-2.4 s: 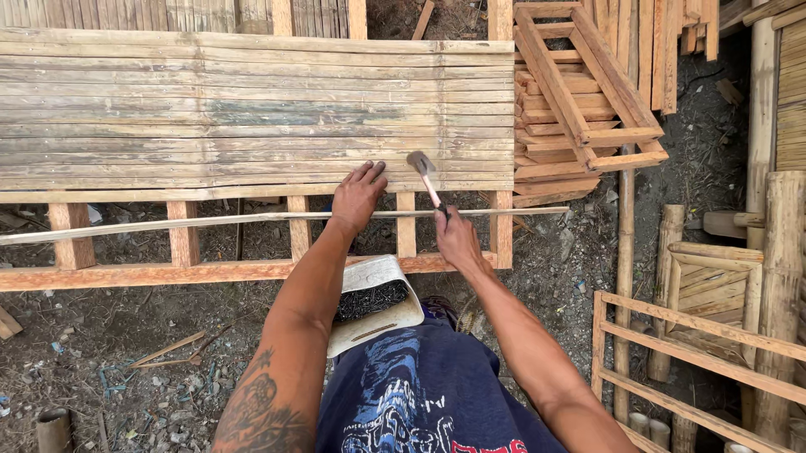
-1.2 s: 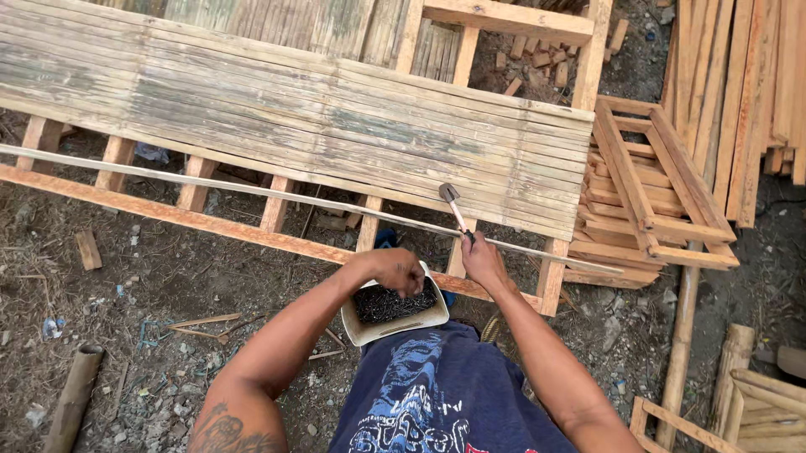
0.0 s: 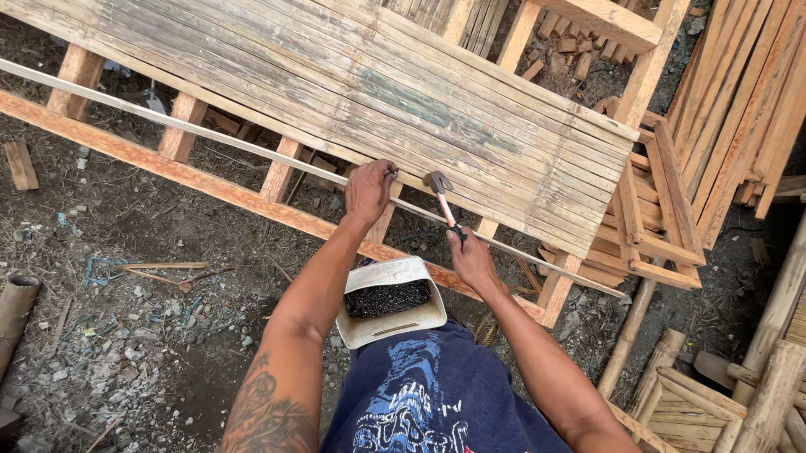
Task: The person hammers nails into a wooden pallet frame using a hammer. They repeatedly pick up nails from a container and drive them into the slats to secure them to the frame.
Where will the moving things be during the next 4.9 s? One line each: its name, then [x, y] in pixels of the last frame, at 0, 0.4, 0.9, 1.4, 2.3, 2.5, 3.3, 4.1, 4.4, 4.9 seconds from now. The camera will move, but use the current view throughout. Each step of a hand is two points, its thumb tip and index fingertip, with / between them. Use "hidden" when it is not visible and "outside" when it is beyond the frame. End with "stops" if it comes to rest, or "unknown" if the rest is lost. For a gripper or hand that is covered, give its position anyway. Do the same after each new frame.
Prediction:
claw hammer: [445, 205] [432, 198] [439, 181] [442, 179] [444, 157] [424, 188] [434, 180] [413, 171] [340, 134] [325, 116]
small dark nail: hidden hidden hidden hidden hidden hidden hidden [304, 155] [302, 101] [305, 112]
left hand: [394, 174]/[391, 168] [402, 175]/[399, 167] [391, 166]/[384, 152] [352, 130]/[343, 156] [355, 134]/[342, 159] [356, 131]/[344, 157] [397, 305]/[403, 298] [304, 160]/[307, 150] [299, 106]/[302, 99] [303, 117]/[305, 110]
right hand: [450, 232]/[457, 240] [441, 224]/[445, 223] [448, 209]/[452, 212] [455, 212]/[458, 220] [447, 199]/[446, 198] [441, 209]/[447, 212] [445, 202]/[453, 207] [405, 197]/[414, 200] [342, 166]/[350, 171] [320, 155]/[331, 161]

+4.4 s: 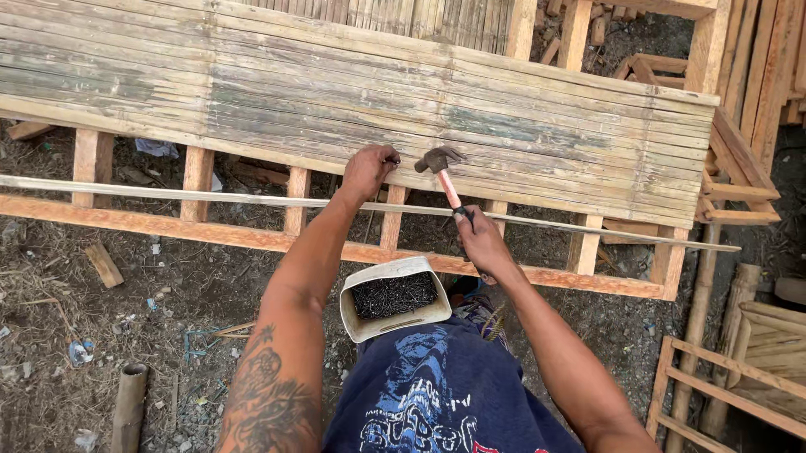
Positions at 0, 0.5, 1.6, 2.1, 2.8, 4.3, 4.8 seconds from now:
claw hammer: [447, 185] [434, 173] [430, 174] [442, 166] [424, 190] [394, 162] [367, 146]
small dark nail: hidden hidden hidden hidden hidden [324, 153] [339, 139]
left hand: [392, 167]/[393, 159] [396, 175]/[395, 168] [379, 167]/[393, 149] [378, 163]/[395, 144] [385, 172]/[394, 159] [327, 155]/[324, 150] [345, 145]/[342, 140]
right hand: [459, 214]/[461, 215] [441, 209]/[446, 212] [436, 209]/[443, 213] [437, 218]/[440, 217] [435, 218]/[445, 222] [404, 189]/[414, 193] [381, 177]/[389, 182]

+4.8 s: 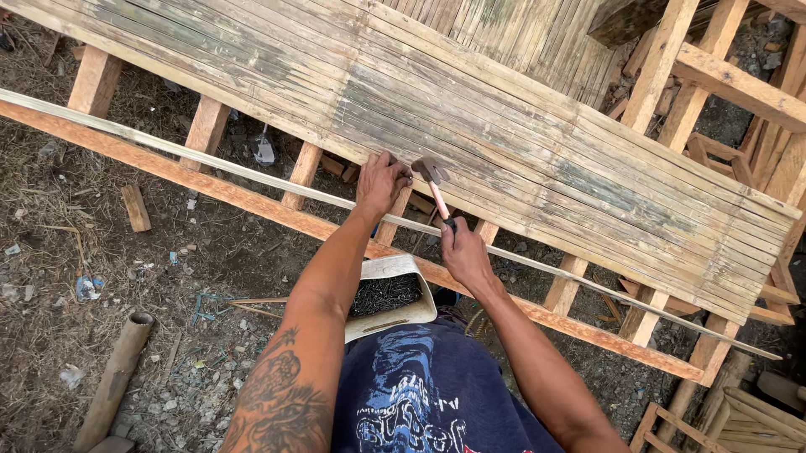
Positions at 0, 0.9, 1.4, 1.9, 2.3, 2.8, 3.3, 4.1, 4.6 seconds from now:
claw hammer: [437, 194] [512, 169] [524, 238] [448, 205] [469, 205] [456, 197] [422, 184] [371, 148] [396, 118]
left hand: [409, 182]/[405, 175] [392, 176]/[404, 170] [390, 185]/[405, 172] [388, 284]/[392, 283] [389, 302]/[390, 292] [389, 305]/[380, 292] [344, 275]/[346, 268] [346, 125]/[345, 116] [347, 139]/[347, 130]
right hand: [445, 229]/[450, 234] [491, 222]/[487, 217] [482, 246]/[481, 228] [453, 229]/[462, 236] [463, 230]/[465, 216] [458, 227]/[464, 233] [427, 212]/[434, 218] [380, 174]/[385, 187] [393, 161]/[400, 169]

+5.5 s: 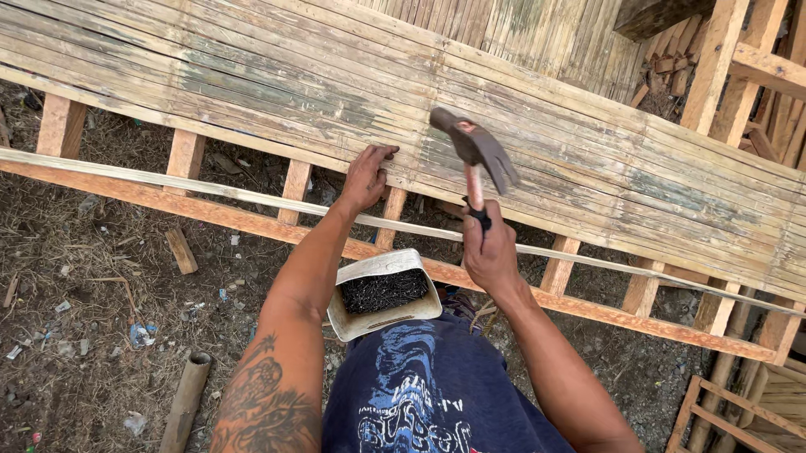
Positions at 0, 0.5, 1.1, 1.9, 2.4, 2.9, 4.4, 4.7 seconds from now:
claw hammer: [474, 166] [545, 189] [426, 190] [417, 182] [359, 161] [366, 142] [409, 162] [448, 205]
small dark nail: hidden hidden hidden [345, 193] [322, 149] hidden hidden hidden
left hand: [380, 169]/[396, 145] [367, 179]/[380, 163] [386, 282]/[388, 277] [349, 200]/[346, 189] [328, 150]/[317, 147] [283, 115]/[291, 134] [282, 116]/[263, 131] [420, 294]/[426, 292]
right hand: [468, 218]/[469, 216] [478, 207]/[476, 197] [435, 214]/[447, 212] [430, 215]/[444, 214] [384, 199]/[388, 193] [389, 179]/[399, 183] [425, 200]/[436, 202] [457, 237]/[465, 241]

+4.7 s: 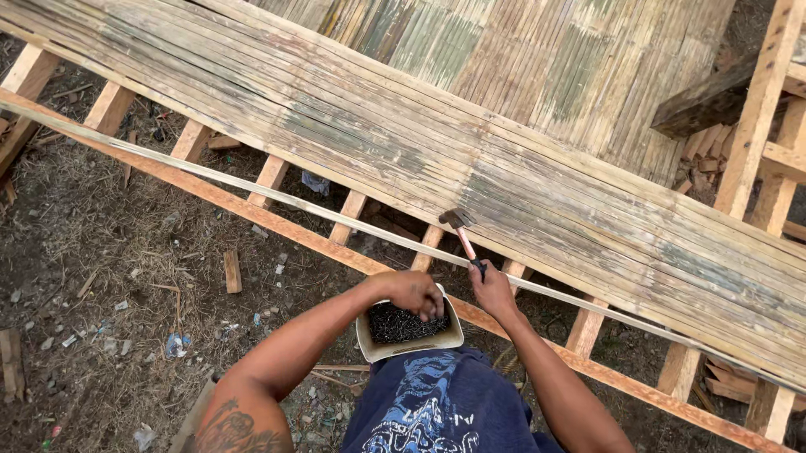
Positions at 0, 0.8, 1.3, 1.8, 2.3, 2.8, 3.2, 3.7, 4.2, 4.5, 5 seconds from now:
claw hammer: [465, 239] [667, 374] [717, 411] [767, 387] [778, 357] [790, 347] [790, 347] [782, 349] [781, 344] [793, 355] outside
long thin bamboo strip: [393, 238] [393, 238] [541, 254] [525, 292] [519, 287] [500, 286] [520, 271] [525, 268] [537, 271] [544, 279] [541, 278]
left hand: [431, 313]/[437, 314] [608, 425]/[605, 411] [722, 330]/[729, 325] [686, 351]/[687, 343] [694, 340]/[688, 331] [698, 334]/[686, 325] [724, 348]/[722, 340] [749, 355]/[752, 352] [776, 361]/[779, 358] [780, 358]/[785, 353] [775, 356]/[773, 351]
right hand: [470, 267]/[478, 275] [659, 404]/[651, 409] [693, 411]/[694, 414] [739, 393]/[743, 393] [765, 384]/[783, 370] [761, 361]/[774, 365] [758, 356]/[771, 359] [753, 353]/[753, 357] [760, 353]/[763, 364] [773, 365]/[777, 367] outside

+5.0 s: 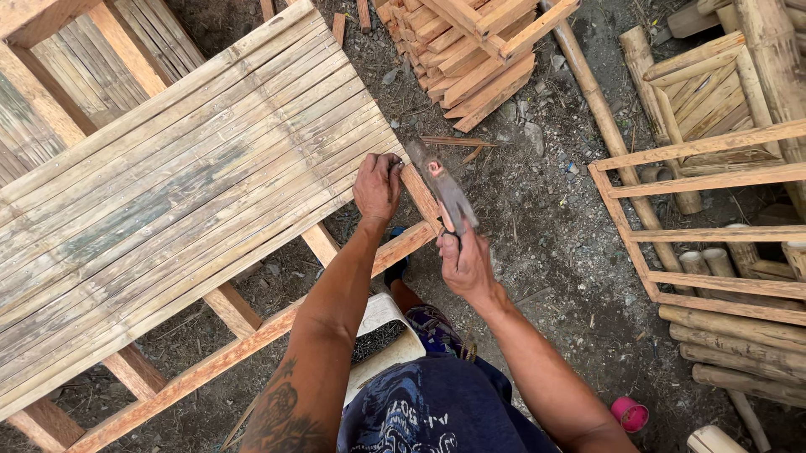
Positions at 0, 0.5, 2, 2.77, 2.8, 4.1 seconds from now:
claw hammer: [442, 195] [426, 180] [429, 195] [429, 207] [429, 207] [416, 219]
long thin bamboo strip: [208, 282] [205, 277] [211, 302] [211, 302] [211, 302] [266, 291]
left hand: [400, 164]/[396, 160] [398, 163]/[396, 157] [390, 297]/[397, 295] [405, 346]/[406, 333] [406, 349]/[409, 334] [374, 227]/[368, 217]
right hand: [446, 230]/[447, 211] [437, 218]/[441, 222] [445, 222]/[451, 222] [446, 236]/[455, 221] [446, 237]/[456, 221] [441, 244]/[449, 245]

